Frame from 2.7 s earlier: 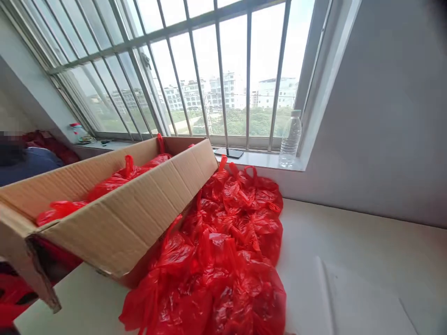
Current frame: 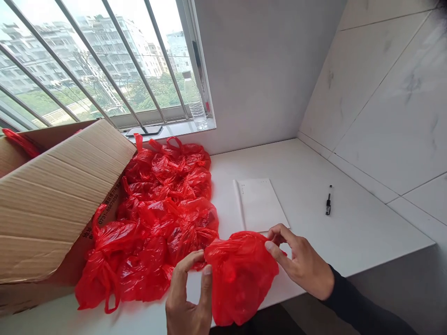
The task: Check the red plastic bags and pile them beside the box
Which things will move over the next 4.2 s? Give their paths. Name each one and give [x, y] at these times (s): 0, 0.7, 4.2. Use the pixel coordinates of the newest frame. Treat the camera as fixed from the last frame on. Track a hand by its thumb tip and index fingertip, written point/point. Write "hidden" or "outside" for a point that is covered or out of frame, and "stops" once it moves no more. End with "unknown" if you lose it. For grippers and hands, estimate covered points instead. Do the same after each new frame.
red plastic bag: [240, 276] [245, 264] [235, 279]
left hand: [212, 268]/[205, 255] [212, 265]/[201, 249] [190, 289]/[186, 272]
right hand: [267, 242]/[267, 244] [292, 234]/[290, 239] [255, 280]/[237, 266]

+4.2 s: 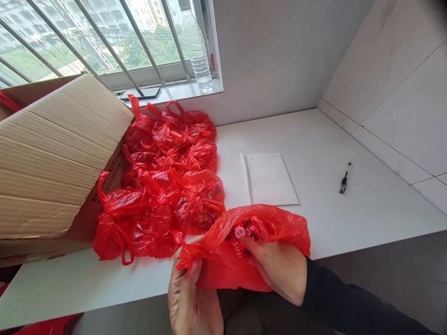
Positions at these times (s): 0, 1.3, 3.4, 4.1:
red plastic bag: [241, 249] [256, 242] [264, 257] [258, 249]
left hand: [193, 256]/[189, 240] [239, 256]/[231, 247] [256, 252]/[271, 255] [232, 273]/[227, 236]
right hand: [258, 249]/[240, 236] [283, 236]/[268, 232] [269, 228]/[254, 232] [301, 215]/[296, 214]

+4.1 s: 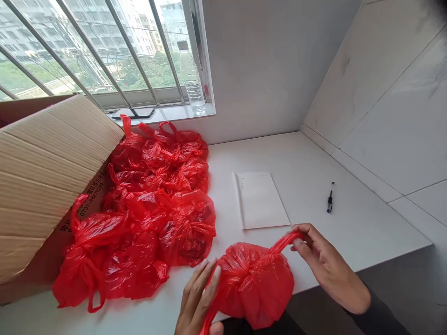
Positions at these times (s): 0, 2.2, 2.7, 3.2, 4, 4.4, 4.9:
red plastic bag: [254, 283] [133, 170] stops
white notebook: [260, 199] [257, 216] [268, 216] [269, 219] stops
left hand: [226, 318]/[221, 270] [241, 212]/[234, 202] [241, 217]/[242, 210] [240, 214]/[250, 208] [256, 249]/[245, 215] [287, 285]/[303, 259] [295, 297]/[313, 269]
right hand: [296, 242]/[291, 240] [275, 206]/[271, 205] [290, 210]/[289, 199] unknown

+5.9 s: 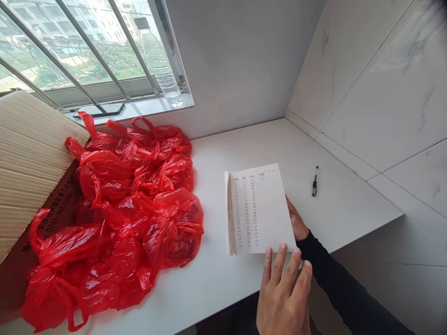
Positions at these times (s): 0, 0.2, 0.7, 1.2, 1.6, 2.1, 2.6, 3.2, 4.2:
left hand: [306, 283]/[311, 264] [302, 284]/[311, 265] [298, 287]/[312, 269] [299, 285]/[307, 264] [291, 283]/[302, 257] [290, 282]/[298, 253] [286, 283]/[296, 251] [286, 286]/[295, 249] [287, 283]/[291, 247]

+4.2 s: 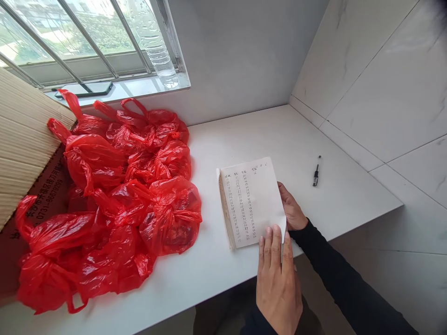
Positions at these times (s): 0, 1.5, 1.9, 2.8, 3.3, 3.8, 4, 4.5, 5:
left hand: [283, 269]/[288, 235] [282, 268]/[286, 236] [282, 269]/[286, 237] [278, 271]/[298, 250] [217, 225]/[216, 212] [230, 220]/[220, 207] [222, 230]/[215, 212] [242, 216]/[225, 194] [228, 210]/[230, 204]
right hand: [269, 199]/[268, 186] [270, 197]/[267, 185] [270, 196]/[267, 185] [269, 195]/[265, 185] [269, 192]/[266, 184] [269, 193]/[266, 183] [270, 192]/[268, 182] [275, 189]/[274, 181] [267, 199]/[263, 184]

